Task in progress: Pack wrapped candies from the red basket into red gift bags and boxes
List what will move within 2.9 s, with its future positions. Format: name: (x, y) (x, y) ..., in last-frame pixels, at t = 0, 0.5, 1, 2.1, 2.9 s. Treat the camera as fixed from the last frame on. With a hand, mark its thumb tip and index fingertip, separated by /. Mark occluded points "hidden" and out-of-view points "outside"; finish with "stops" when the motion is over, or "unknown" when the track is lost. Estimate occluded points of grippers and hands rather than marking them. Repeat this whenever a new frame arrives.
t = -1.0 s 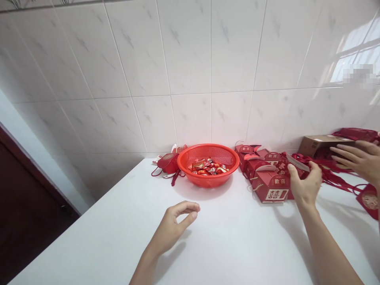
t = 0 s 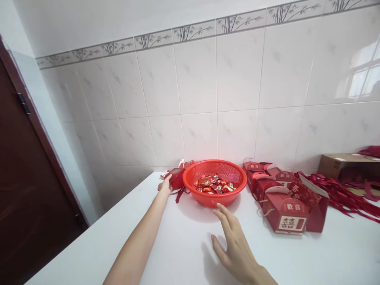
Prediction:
red gift box with round gold emblem and cord: (176, 178) (170, 163) (214, 219) (207, 236) (208, 233)
left hand: (172, 174)/(172, 176) (163, 159)/(162, 159) (209, 199)/(203, 211) (209, 230)/(213, 250) (209, 254)/(216, 212)
right hand: (217, 234)/(213, 213) (216, 234)/(214, 212) (239, 215)/(233, 199) (225, 224)/(222, 228) (215, 235)/(211, 214)

